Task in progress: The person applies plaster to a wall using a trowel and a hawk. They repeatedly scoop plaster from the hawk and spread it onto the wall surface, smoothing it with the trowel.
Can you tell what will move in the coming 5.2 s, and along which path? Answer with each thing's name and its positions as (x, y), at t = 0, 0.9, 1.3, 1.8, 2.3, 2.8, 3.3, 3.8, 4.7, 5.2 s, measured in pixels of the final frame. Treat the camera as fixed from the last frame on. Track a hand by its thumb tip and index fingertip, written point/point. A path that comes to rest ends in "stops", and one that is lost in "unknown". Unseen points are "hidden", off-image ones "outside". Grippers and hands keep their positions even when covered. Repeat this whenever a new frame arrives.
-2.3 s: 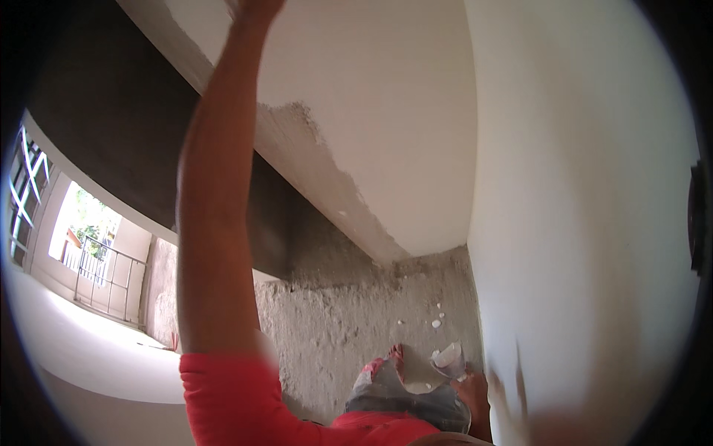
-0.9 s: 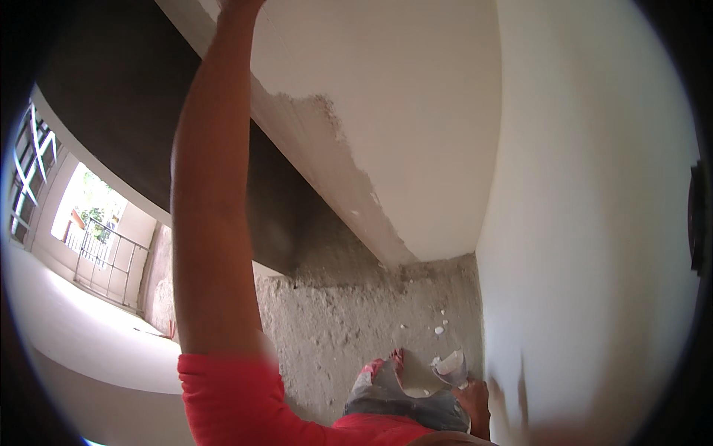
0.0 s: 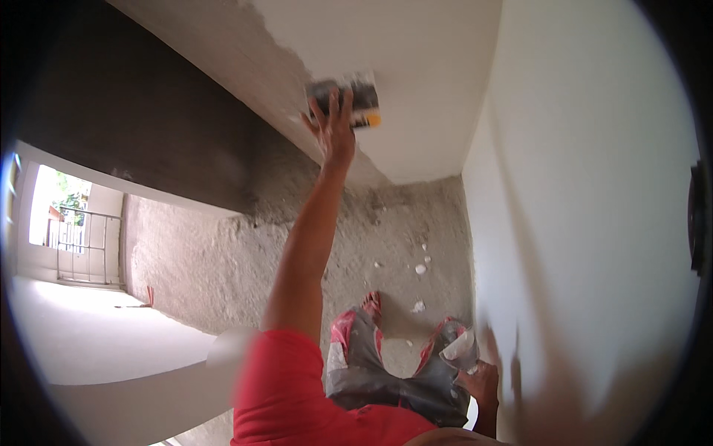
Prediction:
wide skimming trowel with orange grip: (343, 101) (342, 62) (342, 41) outside (294, 19) (324, 59) outside (284, 111) (307, 276) (266, 150)
triangular metal putty knife: (460, 350) (452, 344) (457, 352) (447, 340) (446, 345) (455, 352) (447, 332) (449, 346) (464, 329) (459, 310)
right hand: (459, 373)/(471, 366) (453, 371)/(467, 347) (455, 375)/(466, 366) (450, 364)/(465, 348) (450, 371)/(462, 354) (455, 376)/(465, 367) (451, 360)/(464, 343) (450, 374)/(467, 352) (463, 363)/(477, 347) (461, 349)/(480, 330)

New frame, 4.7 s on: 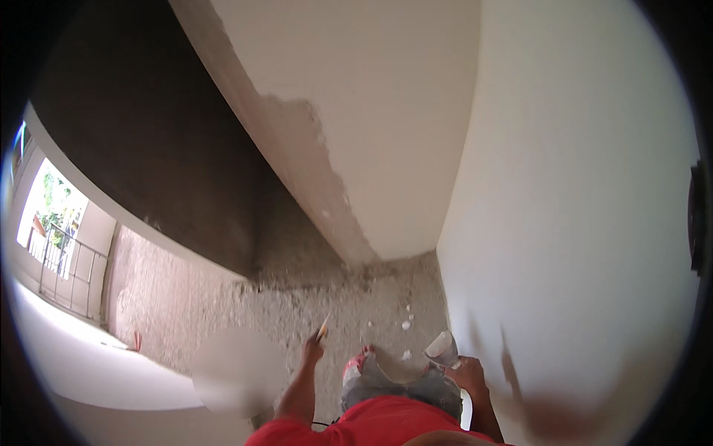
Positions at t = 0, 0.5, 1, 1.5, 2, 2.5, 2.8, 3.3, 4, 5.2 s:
wide skimming trowel with orange grip: (323, 328) (312, 237) outside (306, 42) (351, 235) (267, 396) (296, 339) (335, 386) (260, 423) (241, 437)
triangular metal putty knife: (442, 350) (436, 333) (444, 342) (448, 349) (456, 354) (430, 370) (413, 362) (418, 397) (345, 422) (264, 411)
left hand: (317, 339)/(313, 326) (304, 266)/(299, 242) (279, 7)/outside (294, 52)/(307, 17) (345, 251)/(350, 230) (266, 400)/(264, 400) (293, 352)/(289, 349) (331, 395)/(331, 390) (261, 429)/(262, 423) outside/(248, 440)
right hand: (444, 371)/(453, 363) (440, 357)/(452, 346) (445, 367)/(452, 362) (446, 369)/(454, 363) (452, 374)/(462, 367) (429, 392)/(439, 385) (410, 391)/(425, 379) (422, 421)/(436, 408) (355, 445)/(366, 429) (284, 441)/(288, 429)

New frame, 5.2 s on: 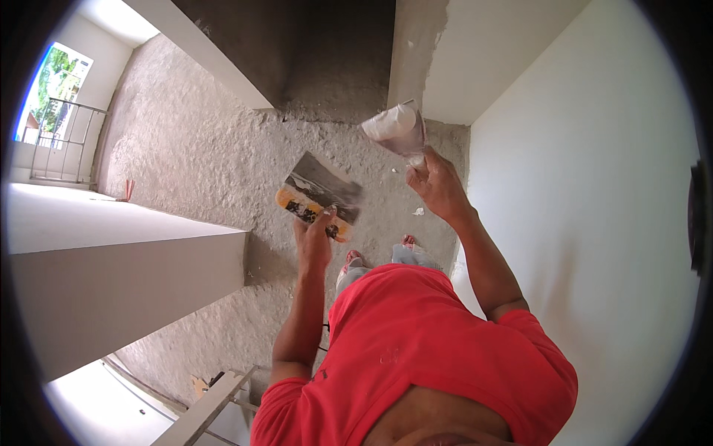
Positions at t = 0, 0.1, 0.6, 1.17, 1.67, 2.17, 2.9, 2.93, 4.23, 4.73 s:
wide skimming trowel with orange grip: (322, 195) (352, 198) (402, 177) (371, 119) outside hidden hidden hidden hidden outside
triangular metal putty knife: (398, 133) (402, 132) (445, 159) (454, 213) (473, 186) (484, 169) (478, 156) (478, 156) (478, 152) (491, 93)
left hand: (332, 215)/(328, 201) (350, 212)/(345, 197) (391, 200)/(391, 176) (371, 140)/(366, 118) outside unknown
right hand: (405, 173)/(413, 159) (407, 170)/(411, 154) (438, 168)/(435, 146) (450, 232)/(460, 232) (476, 209)/(482, 212) (477, 189)/(483, 197) (475, 174)/(480, 181) (475, 175)/(480, 182) (476, 172)/(482, 180) (494, 119)/(498, 119)

